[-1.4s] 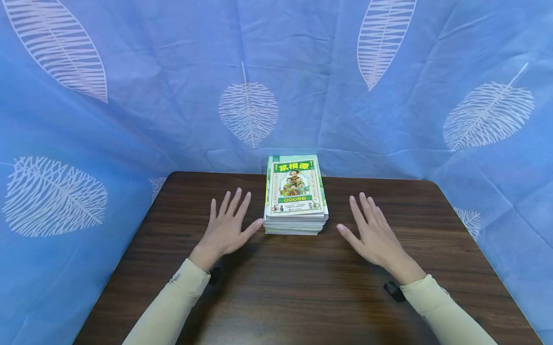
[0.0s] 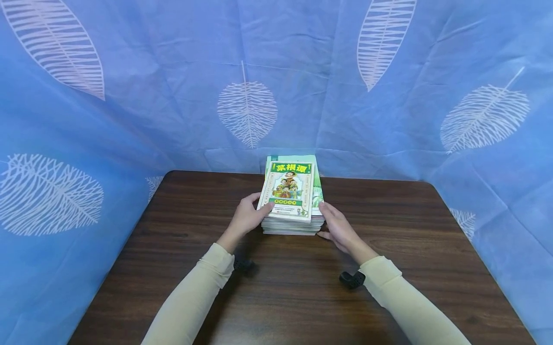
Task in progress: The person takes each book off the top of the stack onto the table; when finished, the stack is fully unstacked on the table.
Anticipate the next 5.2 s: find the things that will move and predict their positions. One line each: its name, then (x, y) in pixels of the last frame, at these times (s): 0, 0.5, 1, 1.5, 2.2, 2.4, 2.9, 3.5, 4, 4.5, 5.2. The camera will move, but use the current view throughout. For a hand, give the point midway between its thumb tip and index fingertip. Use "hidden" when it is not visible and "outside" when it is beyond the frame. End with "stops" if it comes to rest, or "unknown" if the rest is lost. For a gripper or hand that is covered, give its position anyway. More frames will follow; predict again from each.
small cream book with green title banner: (288, 190) (254, 188) (194, 190) (188, 199) stops
mint green illustrated book: (313, 172) (313, 172) (313, 172) (313, 172) (313, 172) (313, 172) (313, 172) (307, 183) (291, 186) (251, 185) (237, 199)
left hand: (275, 198) (235, 194) (176, 198) (167, 209) (166, 215) (183, 205) (252, 189) (279, 193) (267, 193) (229, 186) (216, 203)

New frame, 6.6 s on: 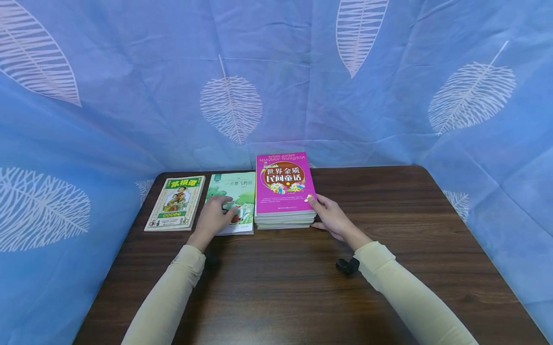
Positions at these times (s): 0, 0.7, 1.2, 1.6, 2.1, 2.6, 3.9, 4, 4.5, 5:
magenta fairy tale book: (285, 182) (282, 183) (287, 187) (316, 184) (344, 194) (343, 197) (335, 195) stops
yellow book with giraffe: hidden hidden (268, 184) (268, 184) (268, 184) (268, 184) (277, 183) (281, 184) (315, 184) (383, 181)
left hand: (240, 203) (263, 189) stops
right hand: (317, 196) (315, 193) (331, 191) (364, 188) (387, 200) (382, 208) (311, 192) (315, 191) (353, 186) (422, 186)

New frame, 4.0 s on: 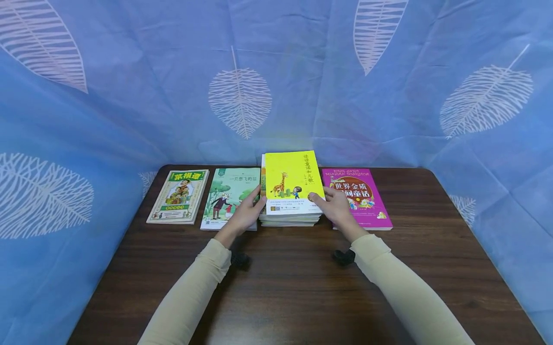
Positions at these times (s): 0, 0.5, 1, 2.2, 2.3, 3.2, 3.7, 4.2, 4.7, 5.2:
yellow book with giraffe: (294, 182) (328, 183) (394, 183) (408, 200) stops
white and orange JINGDIAN book: (263, 172) (263, 172) (263, 172) (263, 172) (263, 172) (263, 172) (263, 172) (288, 184) (287, 185) (281, 187)
right hand: (321, 190) (360, 186) (430, 189) (447, 208) (444, 210) (380, 185) (333, 188) (325, 189) (324, 188) (321, 190)

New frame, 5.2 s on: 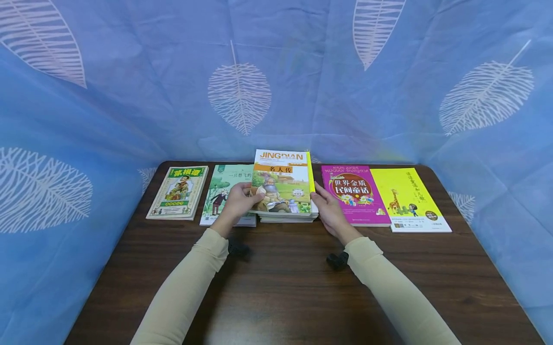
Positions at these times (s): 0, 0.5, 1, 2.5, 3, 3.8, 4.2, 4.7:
white and orange JINGDIAN book: (281, 182) (255, 192) (202, 222) (152, 273) stops
yellow book with sailing ship: (310, 176) (310, 176) (310, 176) (310, 176) (310, 176) (310, 176) (298, 180) (297, 183)
left hand: (264, 188) (237, 195) (182, 226) (120, 289) (135, 266) (246, 203) (273, 188) (280, 195)

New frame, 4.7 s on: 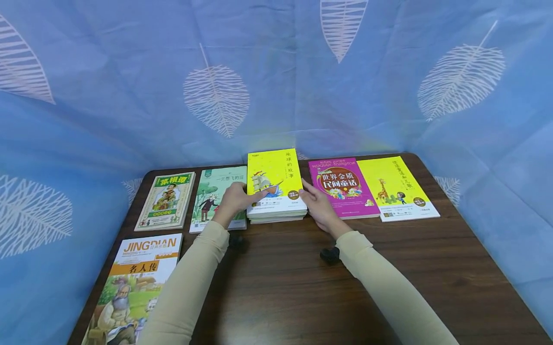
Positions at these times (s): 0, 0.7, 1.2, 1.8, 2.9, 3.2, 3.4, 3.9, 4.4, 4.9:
yellow book with sailing ship: (276, 180) (258, 191) (238, 212) (214, 266) (211, 285) (205, 291) stops
left hand: (268, 194) (244, 196) (223, 218) (199, 274) (190, 293) (204, 259) (221, 232) (255, 190) (266, 193) (257, 195)

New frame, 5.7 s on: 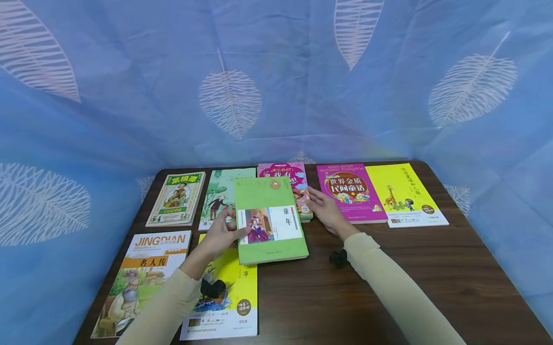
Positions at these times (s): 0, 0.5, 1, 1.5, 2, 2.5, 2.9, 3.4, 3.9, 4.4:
green book with white band and portrait: (269, 219) (292, 278) (295, 281) stops
pink book with cartoon children: (289, 179) (289, 179) (289, 179) (289, 179) (289, 179) (289, 179) (289, 179) (283, 189) (288, 192) (315, 205)
left hand: (250, 221) (272, 275) (275, 282) (267, 287) (267, 249) (266, 196) (273, 195) (266, 191) (267, 196) (268, 197)

